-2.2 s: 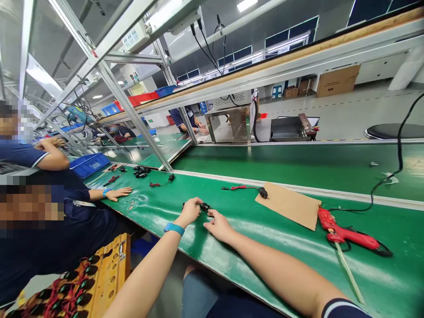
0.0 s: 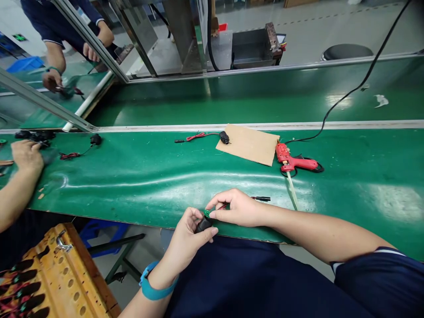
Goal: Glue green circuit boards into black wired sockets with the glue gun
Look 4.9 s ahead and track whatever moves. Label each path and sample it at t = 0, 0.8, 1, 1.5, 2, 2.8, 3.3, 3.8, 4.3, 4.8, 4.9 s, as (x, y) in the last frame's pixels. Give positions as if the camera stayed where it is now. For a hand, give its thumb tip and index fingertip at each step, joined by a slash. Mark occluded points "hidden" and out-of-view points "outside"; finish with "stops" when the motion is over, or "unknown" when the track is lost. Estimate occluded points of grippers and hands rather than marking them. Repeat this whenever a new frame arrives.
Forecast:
black wired socket with green circuit board: (204, 223) (205, 225) (206, 227) (203, 228) (205, 227) (209, 234) (211, 236) (210, 233) (213, 230) (215, 226) (214, 224)
left hand: (217, 227)/(202, 220) (216, 229)/(211, 222) (216, 230)/(213, 221) (215, 230)/(198, 225) (214, 231)/(212, 223) (213, 240)/(214, 223) (212, 240)/(215, 227) (217, 240)/(218, 228) (211, 221)/(219, 231) (228, 230)/(217, 214) (226, 229)/(214, 217)
right hand: (210, 217)/(207, 213) (211, 221)/(213, 222) (211, 222)/(214, 224) (211, 221)/(214, 224) (213, 220)/(214, 224) (220, 233)/(224, 236) (219, 232)/(224, 236) (219, 226)/(219, 231) (220, 220)/(223, 226) (225, 221)/(227, 222) (225, 220)/(227, 222)

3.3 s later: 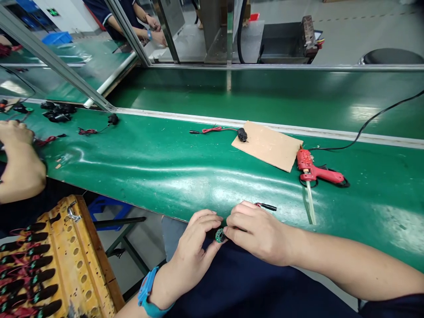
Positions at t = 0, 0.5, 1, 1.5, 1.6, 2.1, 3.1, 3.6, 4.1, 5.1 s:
black wired socket with green circuit board: (219, 235) (218, 232) (221, 229) (225, 225) (224, 223) (227, 224) (194, 201) (267, 171) (273, 164) (266, 162)
red hot glue gun: (312, 170) (312, 170) (312, 170) (312, 170) (312, 170) (312, 170) (312, 170) (306, 164) (340, 159) (371, 141)
left hand: (219, 239)/(226, 226) (225, 240)/(226, 227) (220, 219)/(227, 231) (238, 232)/(227, 212) (236, 230)/(224, 215) (238, 232)/(232, 223) (200, 187)/(203, 197) (276, 162)/(273, 171) (279, 159)/(277, 165) (272, 155)/(272, 162)
right hand: (228, 232)/(232, 237) (229, 226)/(228, 231) (231, 220)/(233, 227) (237, 222)/(239, 223) (237, 221)/(239, 223) (237, 221)/(238, 224) (325, 180)/(313, 158) (321, 174)/(310, 162) (338, 168)/(331, 157) (366, 152)/(348, 151)

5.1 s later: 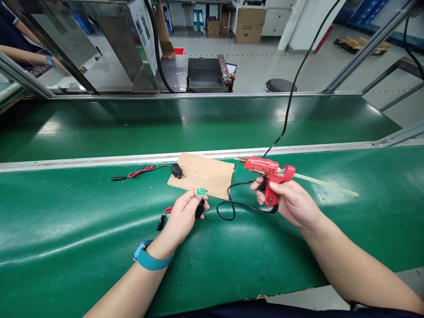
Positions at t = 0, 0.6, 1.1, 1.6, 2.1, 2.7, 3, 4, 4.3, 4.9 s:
black wired socket with green circuit board: (200, 204) (208, 205) (208, 208) (208, 211) (210, 210) (212, 207) (212, 207) (212, 207) (211, 205) (193, 227)
red hot glue gun: (268, 174) (253, 188) (242, 202) (241, 204) (241, 204) (241, 207) (241, 210) (238, 218) (238, 218) (250, 188)
left hand: (204, 195)/(207, 201) (213, 196)/(216, 202) (212, 198)/(216, 207) (211, 199)/(217, 210) (212, 200)/(218, 209) (210, 201)/(213, 214) (210, 202)/(212, 215) (208, 207)/(210, 216) (208, 206)/(210, 214) (194, 217)/(201, 228)
right hand: (269, 183)/(259, 182) (252, 199)/(245, 200) (245, 212)/(241, 215) (244, 213)/(240, 214) (245, 213)/(236, 211) (245, 215)/(244, 218) (245, 219)/(246, 220) (245, 225)/(239, 213) (245, 224)/(239, 211) (256, 195)/(253, 186)

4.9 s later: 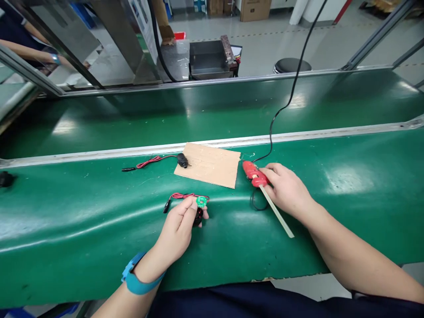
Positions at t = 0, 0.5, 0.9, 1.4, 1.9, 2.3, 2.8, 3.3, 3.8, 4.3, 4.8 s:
black wired socket with green circuit board: (199, 213) (176, 276) (157, 299) (155, 297) (151, 297) (150, 295) (154, 304) (158, 302) (160, 302) (151, 297) (148, 305)
left hand: (199, 203)/(207, 214) (176, 261)/(187, 282) (149, 282)/(170, 255) (163, 299)/(157, 262) (162, 295)/(153, 265) (157, 291)/(147, 266) (163, 300)/(157, 270) (168, 298)/(158, 268) (169, 299)/(151, 279) (163, 294)/(151, 269) (157, 299)/(146, 273)
right hand: (263, 182)/(259, 174) (191, 264)/(186, 268) (168, 298)/(168, 293) (169, 312)/(174, 306) (167, 313)/(162, 306) (167, 312)/(160, 303) (170, 303)/(183, 310) (173, 299)/(164, 304) (169, 299)/(175, 300) (205, 217)/(207, 228) outside/(152, 297)

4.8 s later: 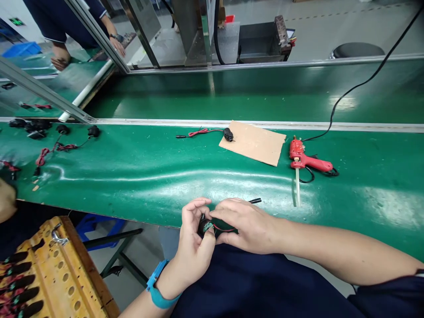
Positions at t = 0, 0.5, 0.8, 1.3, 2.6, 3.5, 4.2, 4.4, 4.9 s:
black wired socket with green circuit board: (207, 227) (211, 220) (210, 220) (203, 219) (208, 220) (211, 222) stops
left hand: (212, 226)/(207, 204) (215, 223)/(210, 202) (216, 223)/(205, 200) (209, 217)/(201, 203) (217, 219)/(207, 206) (218, 224)/(214, 213) (219, 225)/(214, 211) stops
right hand: (216, 241)/(208, 223) (218, 227)/(211, 221) (216, 229)/(212, 225) (262, 167)/(258, 179) outside/(230, 272) outside/(229, 273) outside/(208, 256) outside/(210, 258) outside/(219, 265)

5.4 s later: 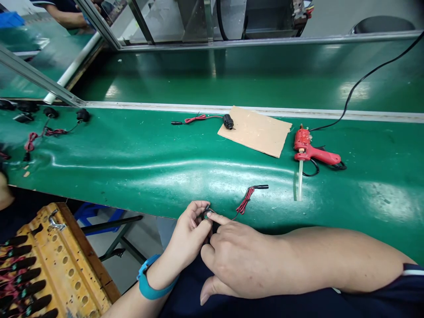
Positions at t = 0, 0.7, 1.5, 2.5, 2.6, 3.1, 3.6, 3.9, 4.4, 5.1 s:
right hand: (194, 314)/(211, 252) (199, 293)/(213, 256) (201, 290)/(212, 257) (199, 276)/(206, 249) (198, 276)/(204, 250) (203, 272)/(212, 256) (203, 271)/(213, 255) (202, 271)/(214, 257) (203, 273)/(213, 254) (201, 283)/(211, 254)

